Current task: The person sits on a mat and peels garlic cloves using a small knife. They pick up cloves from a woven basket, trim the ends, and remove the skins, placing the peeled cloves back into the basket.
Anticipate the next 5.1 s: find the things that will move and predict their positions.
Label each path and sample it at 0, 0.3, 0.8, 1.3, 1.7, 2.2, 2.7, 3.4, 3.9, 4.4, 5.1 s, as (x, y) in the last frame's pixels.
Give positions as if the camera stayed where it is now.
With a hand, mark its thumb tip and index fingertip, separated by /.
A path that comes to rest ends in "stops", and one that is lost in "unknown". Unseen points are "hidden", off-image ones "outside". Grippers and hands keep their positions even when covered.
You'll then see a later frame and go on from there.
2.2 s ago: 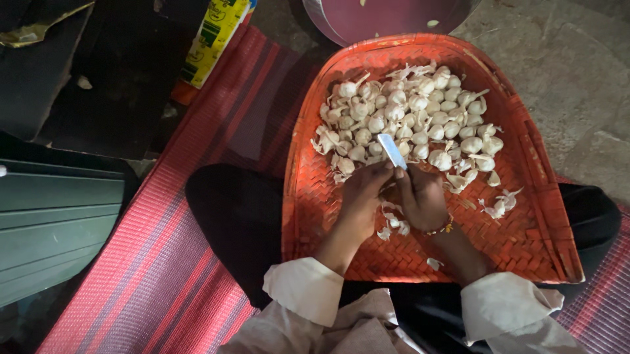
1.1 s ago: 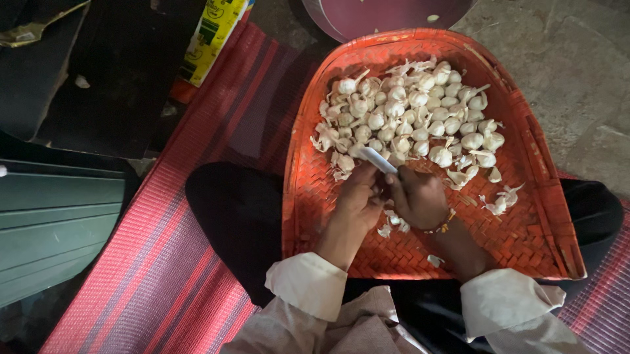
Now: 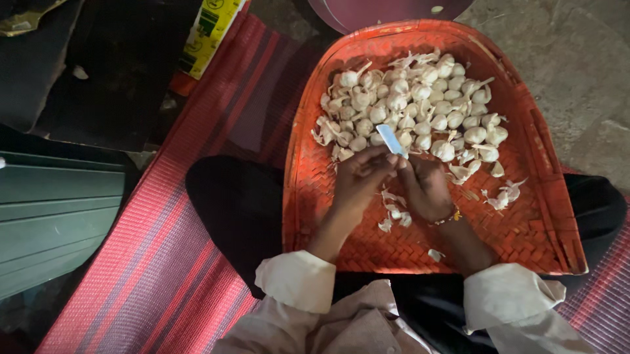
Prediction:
small knife with pink handle: (399, 151) (408, 186) (396, 153) (403, 155) (400, 155) (401, 152) (410, 152) (407, 157) (418, 153) (415, 152) (414, 156)
small pale garlic clove: (399, 161) (396, 165) (387, 167) (391, 162) (390, 161) (392, 163) (400, 165) (401, 169) (379, 152) (379, 151) (390, 163)
left hand: (391, 162)/(393, 150) (387, 170)/(388, 156) (375, 168)/(377, 163) (382, 163)/(383, 165) (388, 159)/(394, 161) (388, 158)/(394, 163) (397, 177)/(400, 162) (402, 181)/(402, 163) (382, 162)/(381, 135) (380, 162)/(380, 143) (389, 171)/(389, 158)
right hand: (400, 159)/(395, 170) (409, 155)/(409, 185) (397, 161)/(397, 188) (399, 165)/(396, 174) (399, 165)/(391, 180) (401, 161)/(395, 182) (412, 159)/(411, 175) (410, 167)/(412, 177) (411, 159)/(415, 164) (403, 164)/(409, 165) (400, 168)/(395, 164)

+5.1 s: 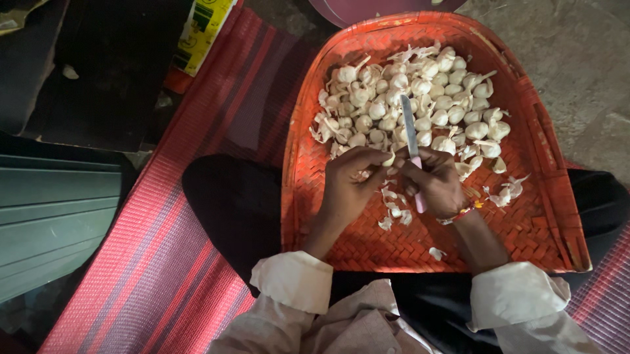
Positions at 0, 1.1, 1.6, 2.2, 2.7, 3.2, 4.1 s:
small pale garlic clove: (389, 159) (389, 158) (377, 150) (394, 151) (393, 156) (397, 157) (396, 163)
left hand: (388, 168)/(388, 154) (390, 169)/(388, 152) (375, 156)/(381, 140) (387, 160)/(392, 142) (391, 168)/(391, 148) (387, 165)/(392, 150) (388, 169)/(381, 156)
right hand: (399, 164)/(395, 160) (398, 163)/(394, 165) (401, 162)/(399, 162) (401, 156)/(397, 169) (401, 160)/(401, 170) (406, 157)/(406, 167) (405, 160)/(403, 173)

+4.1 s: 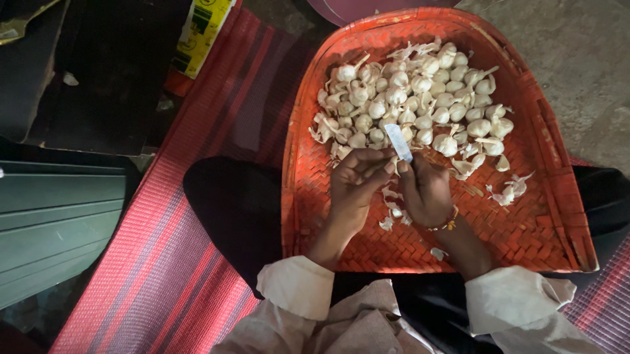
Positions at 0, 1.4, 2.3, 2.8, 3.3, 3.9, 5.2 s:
small knife with pink handle: (406, 157) (404, 157) (400, 158) (398, 159) (401, 155) (419, 164) (414, 161)
small pale garlic clove: (396, 163) (390, 160) (390, 164) (389, 164) (383, 155) (386, 159) (378, 170)
left hand: (387, 169)/(380, 157) (383, 167)/(375, 152) (388, 173)/(378, 150) (381, 169)/(371, 152) (373, 160)/(359, 147) (381, 168)/(371, 157) (371, 170)/(371, 161)
right hand: (404, 161)/(403, 174) (396, 165)/(394, 173) (399, 165)/(392, 180) (399, 163)/(399, 186) (404, 159)/(401, 184) (390, 169)/(391, 163) (394, 167)/(392, 168)

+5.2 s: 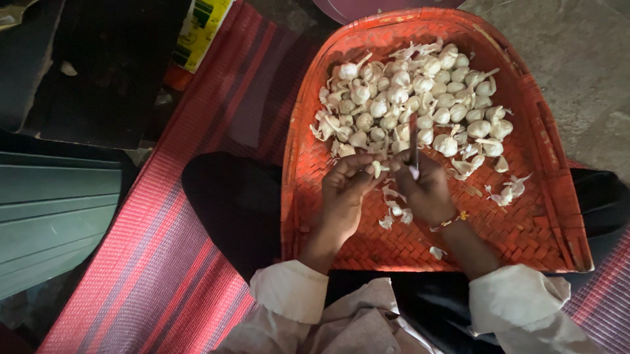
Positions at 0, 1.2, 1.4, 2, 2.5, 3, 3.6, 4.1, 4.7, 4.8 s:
small knife with pink handle: (413, 161) (423, 155) (419, 161) (408, 173) (396, 156) (397, 162) (398, 164) (411, 156) (409, 163) (410, 163)
left hand: (370, 170)/(370, 160) (373, 172)/(369, 158) (369, 170)/(369, 155) (370, 169)/(375, 159) (364, 167)/(369, 159) (372, 169)/(381, 158) (377, 172)/(383, 159) stops
right hand: (393, 167)/(392, 168) (397, 163)/(397, 163) (398, 164)/(396, 163) (411, 153)/(389, 169) (398, 164)/(390, 175) (386, 174)/(396, 182) (387, 173)/(393, 178) (389, 172)/(393, 166) (396, 171)/(391, 175) (394, 173)/(391, 177)

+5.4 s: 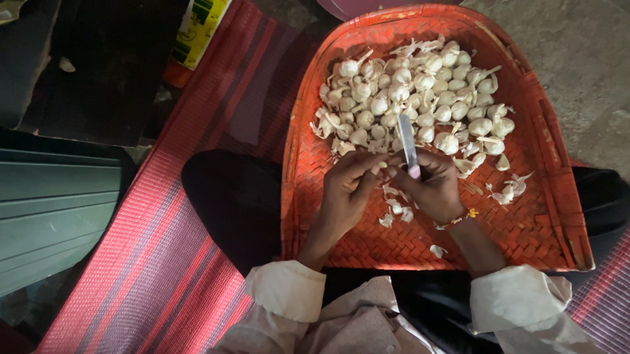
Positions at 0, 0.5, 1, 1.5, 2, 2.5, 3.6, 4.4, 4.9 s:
small knife with pink handle: (411, 161) (405, 162) (400, 165) (407, 159) (408, 163) (406, 164) (532, 127) (516, 152) (422, 154)
garlic clove with white skin: (502, 162) (502, 162) (502, 162) (502, 162) (502, 162) (502, 162) hidden (454, 146) (404, 152)
left hand: (375, 171)/(385, 154) (369, 176)/(384, 155) (368, 179)/(385, 159) (376, 172)/(381, 160) (370, 168)/(386, 165) (372, 169)/(383, 167) (441, 133)/(458, 115) (445, 143)/(454, 133) (396, 155)/(405, 140)
right hand: (392, 172)/(391, 161) (389, 170)/(389, 166) (391, 171)/(395, 176) (397, 172)/(394, 172) (392, 174)/(390, 170) (388, 175)/(385, 168) (517, 126)/(509, 126) (528, 137)/(507, 139) (429, 147)/(413, 161)

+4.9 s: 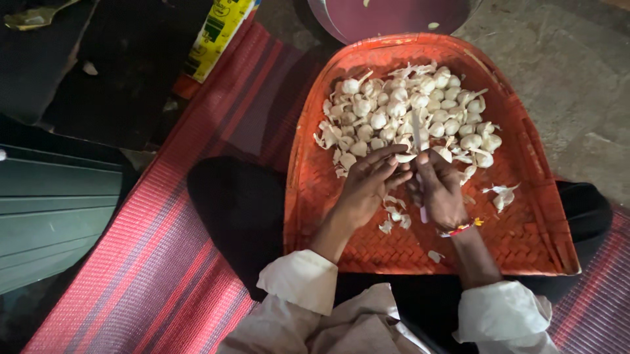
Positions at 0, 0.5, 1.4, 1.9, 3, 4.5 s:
garlic clove with white skin: (405, 157) (401, 167) (401, 157) (389, 150) (394, 155) (397, 157)
left hand: (394, 162)/(403, 149) (398, 173)/(402, 160) (394, 164)/(396, 153) (385, 160)/(383, 152) (392, 163)/(390, 149) (391, 170)/(393, 157)
right hand: (425, 156)/(410, 169) (413, 167)/(406, 182) (407, 169)/(401, 182) (412, 168)/(409, 187) (403, 157)/(405, 172) (407, 165)/(400, 183)

